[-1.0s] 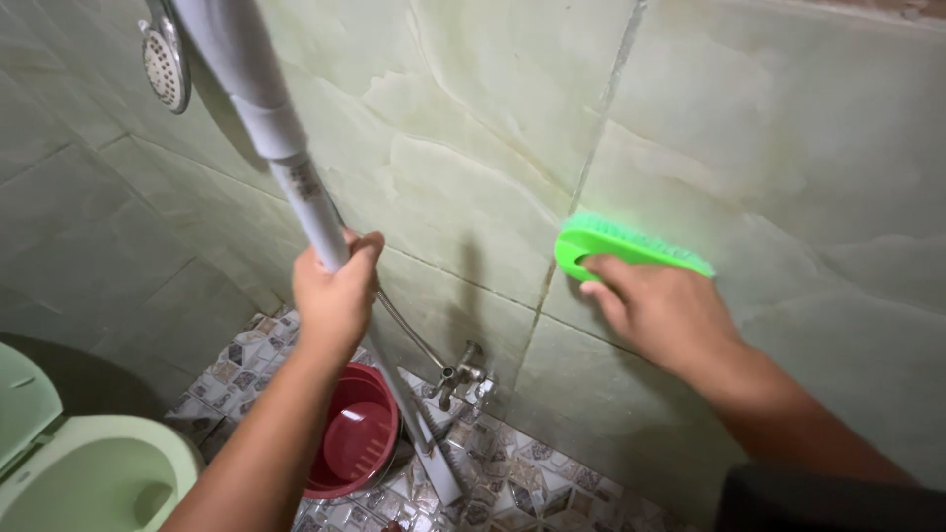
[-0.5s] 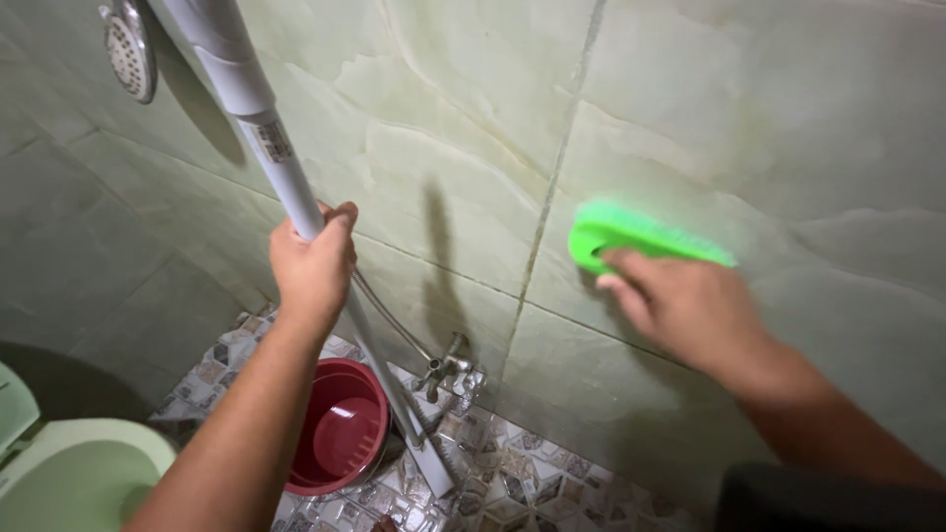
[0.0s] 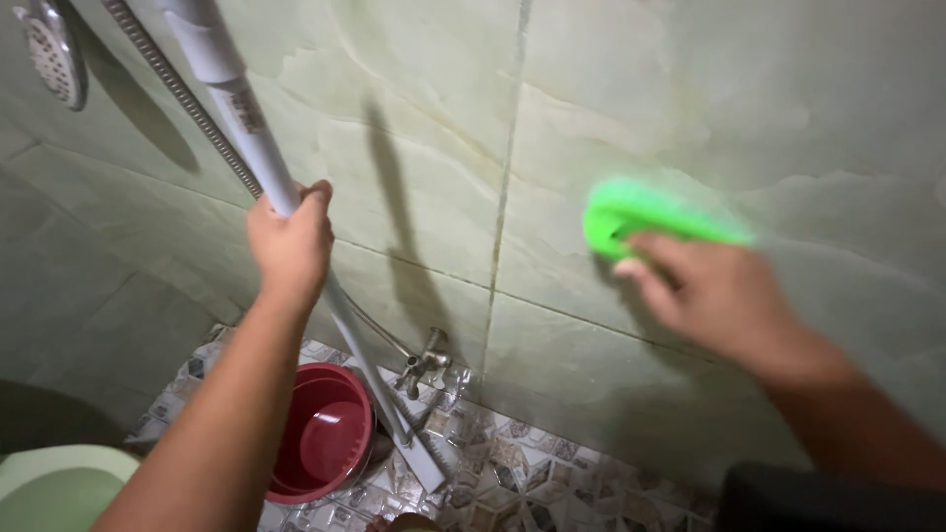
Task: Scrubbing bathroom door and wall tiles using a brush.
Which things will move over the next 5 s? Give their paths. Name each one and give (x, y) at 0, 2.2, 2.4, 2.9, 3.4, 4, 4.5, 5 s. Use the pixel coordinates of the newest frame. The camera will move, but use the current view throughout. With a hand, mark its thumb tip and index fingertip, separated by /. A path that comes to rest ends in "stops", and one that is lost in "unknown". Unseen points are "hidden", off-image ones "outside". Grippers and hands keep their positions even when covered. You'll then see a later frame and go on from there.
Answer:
green scrub brush: (658, 225) hidden outside outside (898, 33) (928, 25) outside outside
long-handled white mop: (287, 210) (233, 222) (237, 212) (240, 210) (248, 214) (236, 214) (230, 212) (262, 229)
left hand: (324, 185)/(315, 203) (278, 204)/(271, 227) (281, 197)/(275, 221) (286, 196)/(280, 220) (291, 196)/(285, 224) (281, 197)/(275, 220) (274, 197)/(270, 219) (305, 212)/(297, 234)

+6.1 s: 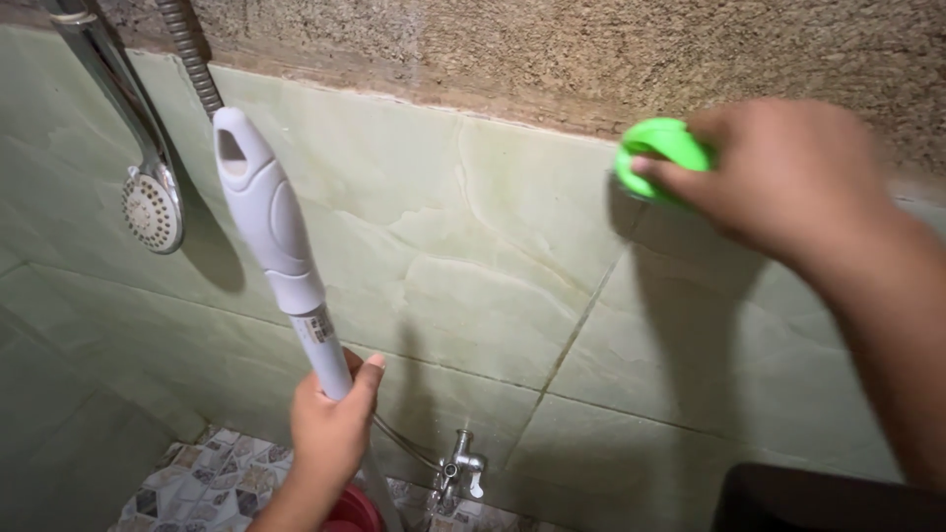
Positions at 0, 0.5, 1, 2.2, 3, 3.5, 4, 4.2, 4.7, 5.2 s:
green scrub brush: (664, 160) (658, 154) (721, 170) (715, 161) (832, 185) (735, 173) (789, 261) (732, 342) (919, 257) (866, 351)
long-handled white mop: (336, 387) (329, 386) (326, 390) (354, 379) (364, 383) (356, 380) (388, 368) (391, 367) (414, 358) (448, 339)
left hand: (377, 361)/(369, 384) (372, 361)/(365, 383) (370, 363)/(363, 384) (393, 356)/(384, 380) (407, 358)/(397, 380) (397, 359)/(388, 381) (428, 346)/(419, 369) (431, 347)/(423, 370) (454, 340)/(443, 361) (483, 326)/(473, 347)
right hand: (639, 173)/(688, 165) (627, 162)/(663, 143) (691, 181)/(734, 171) (652, 157)/(696, 138) (789, 182)/(802, 178) (705, 182)/(760, 191) (748, 284)/(795, 304) (691, 370)/(720, 373) (868, 299)/(942, 317) (866, 399)/(848, 382)

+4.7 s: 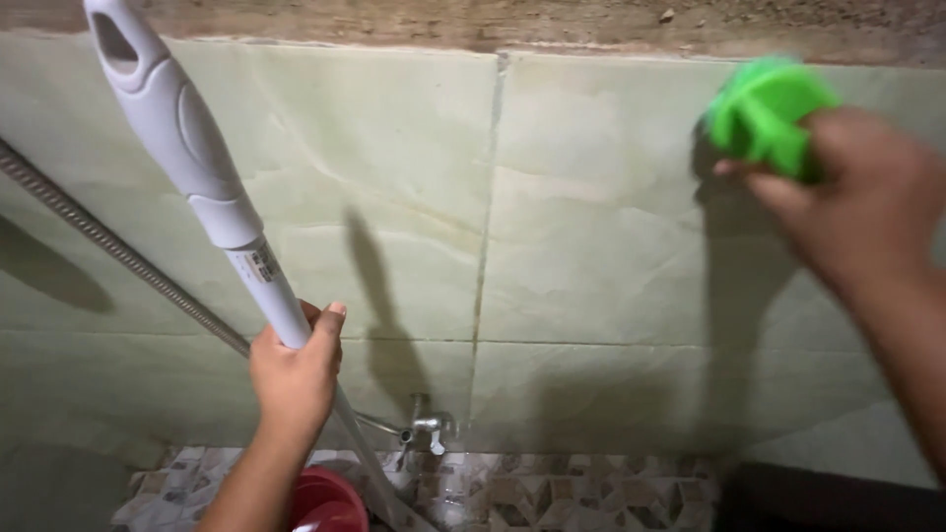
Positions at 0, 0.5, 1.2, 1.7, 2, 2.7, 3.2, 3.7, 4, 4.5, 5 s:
green scrub brush: (776, 121) (751, 230) (785, 282) (887, 221) (850, 262) (827, 262) (804, 240) (847, 167) (707, 236) (638, 264) (584, 161)
long-handled white mop: (294, 337) (334, 309) (350, 271) (338, 267) (337, 267) (338, 266) (342, 271) (343, 267) (348, 268) (354, 284) (320, 309)
left hand: (337, 308)/(331, 334) (372, 287)/(366, 311) (378, 253)/(376, 273) (367, 248)/(367, 256) (364, 249)/(364, 257) (365, 250)/(367, 256) (369, 252)/(370, 259) (371, 250)/(373, 262) (378, 250)/(374, 274) (388, 264)/(378, 285) (359, 290)/(349, 309)
right hand: (737, 176)/(802, 179) (755, 277)/(738, 264) (789, 319)/(781, 303) (891, 272)/(890, 250) (851, 297)/(851, 293) (827, 299)/(830, 290) (781, 279)/(801, 269) (822, 206)/(855, 184) (698, 271)/(705, 259) (632, 299)/(634, 284) (584, 204)/(592, 201)

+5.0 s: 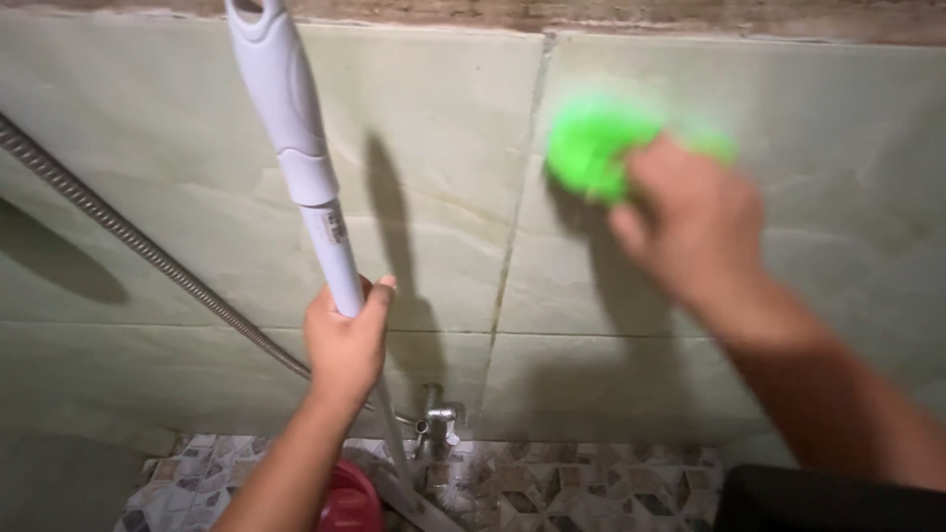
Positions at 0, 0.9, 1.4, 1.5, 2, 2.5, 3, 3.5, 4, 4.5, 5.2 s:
green scrub brush: (628, 151) (578, 190) (581, 229) (599, 184) (596, 267) (569, 215) (625, 129) (659, 123) (644, 285) (721, 235) (810, 235)
long-handled white mop: (349, 303) (328, 295) (323, 306) (318, 309) (335, 325) (337, 322) (314, 329) (319, 338) (327, 343) (362, 332) (373, 277)
left hand: (387, 283)/(377, 303) (363, 274)/(353, 296) (359, 284)/(349, 306) (356, 287)/(346, 310) (371, 303)/(361, 324) (374, 299)/(363, 322) (352, 303)/(342, 327) (358, 308)/(346, 333) (367, 316)/(355, 340) (398, 305)/(387, 329) (402, 252)/(398, 272)
right hand: (626, 196)/(636, 193) (550, 234)/(524, 192) (563, 269)/(533, 220) (582, 226)/(557, 181) (590, 305)/(548, 260) (549, 258)/(519, 218) (595, 171)/(583, 101) (646, 173)/(617, 111) (651, 302)/(592, 281) (712, 290)/(685, 240) (787, 275)/(766, 231)

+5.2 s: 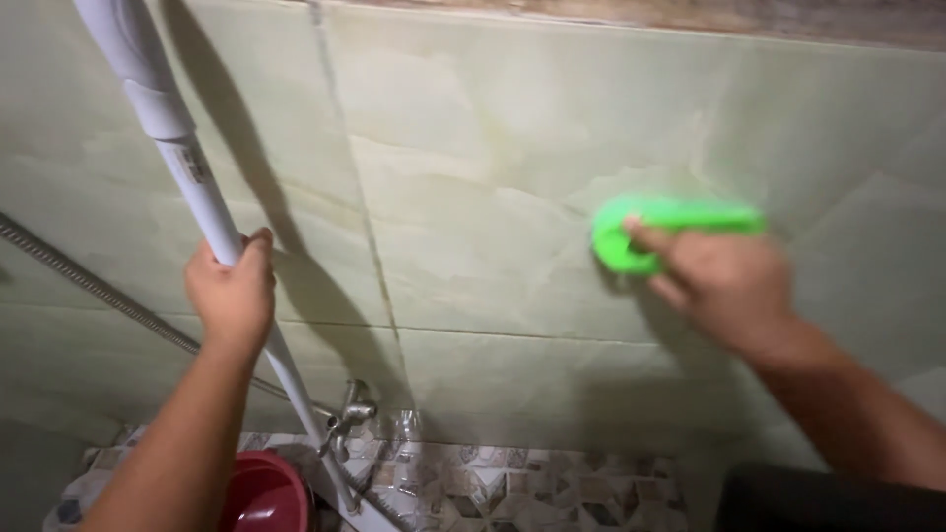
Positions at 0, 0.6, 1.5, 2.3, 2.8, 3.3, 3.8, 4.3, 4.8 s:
green scrub brush: (673, 232) (811, 162) (777, 216) (506, 195) (362, 163) (229, 169) (289, 276) (213, 125) (314, 290)
long-handled white mop: (229, 256) (234, 244) (224, 259) (111, 333) (4, 346) outside outside outside outside
left hand: (265, 232)/(261, 252) (264, 223)/(263, 239) (262, 236)/(252, 255) (184, 303)/(166, 331) (96, 316)/(83, 343) (38, 352)/(16, 380) outside (16, 362)/outside (20, 367)/outside
right hand: (655, 273)/(630, 226) (779, 201)/(805, 139) (752, 246)/(765, 259) (512, 210)/(509, 223) (357, 190)/(375, 208) (198, 210)/(232, 189) (256, 323)/(285, 306) (202, 192)/(246, 165) (286, 334)/(313, 318)

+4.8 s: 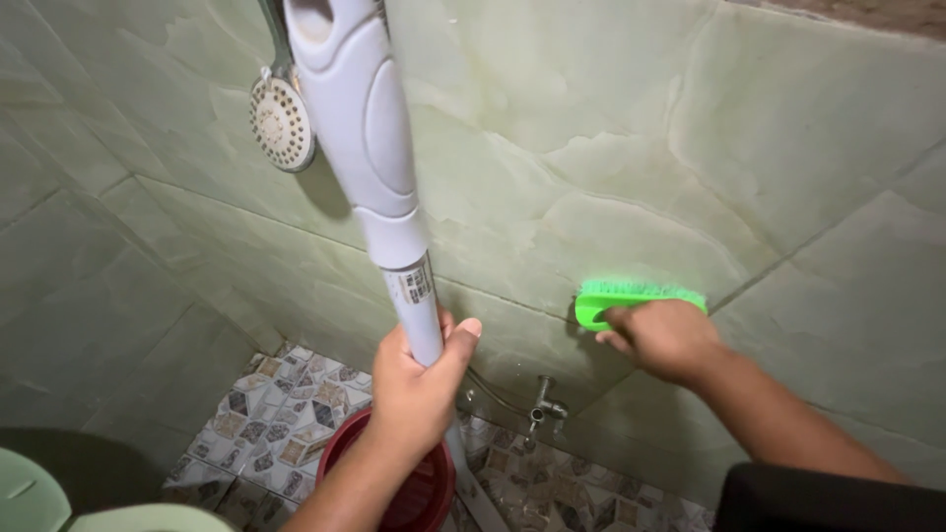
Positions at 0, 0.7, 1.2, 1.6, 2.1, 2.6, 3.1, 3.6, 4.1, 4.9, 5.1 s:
green scrub brush: (639, 304) (755, 227) (755, 330) (788, 315) (759, 306) (785, 346) (839, 332) outside (836, 302) (857, 294) outside
long-handled white mop: (426, 352) (482, 327) (556, 244) (580, 251) (635, 300) (655, 265) stops
left hand: (472, 329)/(452, 347) (520, 308)/(501, 330) (589, 234)/(572, 244) (610, 249)/(576, 244) (652, 311)/(609, 283) (775, 377)/(746, 363) (863, 335)/(835, 335) outside (843, 339)/(865, 326) (877, 327)/(882, 314) outside
right hand: (605, 340)/(621, 329) (702, 272)/(723, 277) (749, 352)/(750, 356) (796, 329)/(780, 333) (779, 298)/(764, 288) (820, 356)/(801, 329) (893, 374)/(842, 314) outside outside outside outside

